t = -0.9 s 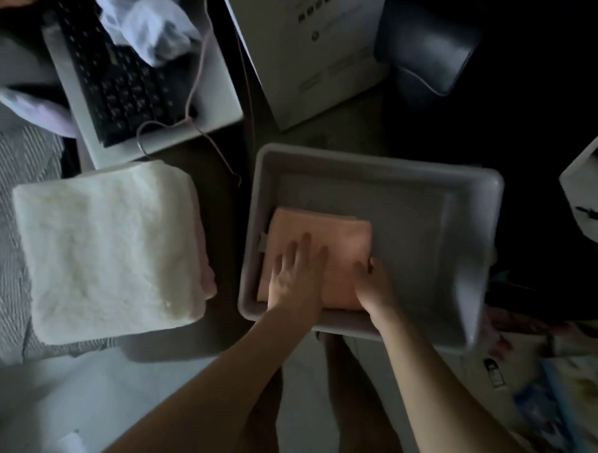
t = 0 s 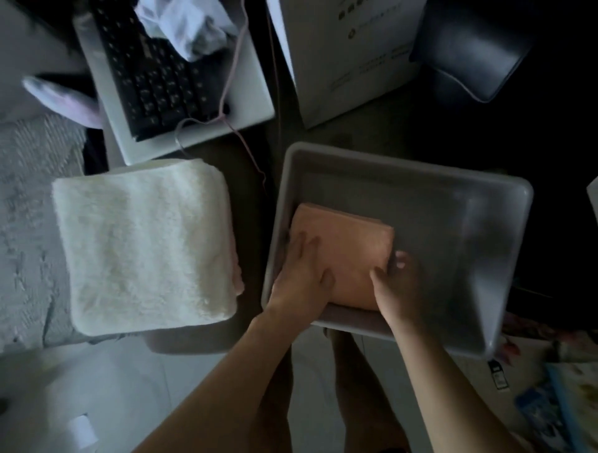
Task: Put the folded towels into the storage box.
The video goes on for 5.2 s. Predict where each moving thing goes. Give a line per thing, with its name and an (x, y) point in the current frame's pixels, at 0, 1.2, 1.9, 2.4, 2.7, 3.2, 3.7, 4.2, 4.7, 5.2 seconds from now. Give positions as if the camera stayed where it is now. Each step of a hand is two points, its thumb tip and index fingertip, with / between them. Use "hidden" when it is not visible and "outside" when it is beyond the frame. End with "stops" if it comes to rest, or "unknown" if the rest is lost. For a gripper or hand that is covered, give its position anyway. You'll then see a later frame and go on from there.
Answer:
cream white folded towel: (147, 248) (176, 255) (181, 275) (192, 288) (319, 297) (418, 267) (413, 263) (415, 264) stops
left hand: (326, 267)/(317, 233) (95, 266)/(104, 278) (80, 301)/(116, 295) (122, 285)/(131, 264) (264, 305)/(268, 277) (398, 278)/(388, 246) (392, 268)/(381, 238) (384, 274)/(384, 245) (378, 295)/(386, 286) (382, 309)/(382, 299)
right hand: (375, 268)/(388, 259) (187, 265)/(208, 266) (193, 265)/(196, 270) (231, 266)/(218, 279) (392, 292)/(369, 288) (454, 271)/(462, 268) (447, 268)/(461, 270) (417, 282)/(449, 250) (388, 274)/(391, 239) (380, 283)/(382, 247)

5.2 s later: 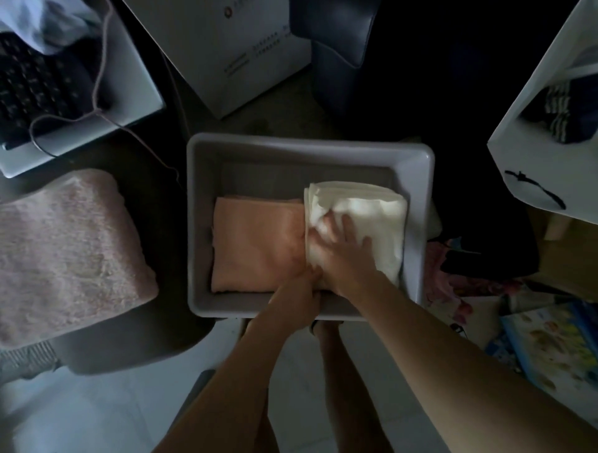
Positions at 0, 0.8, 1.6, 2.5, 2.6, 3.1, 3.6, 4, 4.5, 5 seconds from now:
cream white folded towel: (355, 238) (369, 236) stops
fluffy pink folded towel: (70, 257) (87, 256) (276, 244) (266, 239) (265, 237) (264, 242) (264, 245) (263, 250) (256, 242) (261, 240)
left hand: (314, 289)/(318, 280) outside/(29, 291) (213, 264)/(203, 230) (255, 255)/(260, 209) (250, 246)/(250, 199) (253, 173)/(246, 175) (263, 193)/(256, 188) (261, 193)/(255, 190) (243, 240)/(256, 210) (233, 273)/(243, 235)
right hand: (312, 265)/(310, 228) (96, 230)/(136, 232) (299, 255)/(307, 252) (307, 202)/(306, 192) (305, 202)/(297, 196) (299, 193)/(301, 189) (299, 191)/(307, 198) (294, 210)/(297, 205) (284, 241)/(300, 199) (286, 266)/(296, 223)

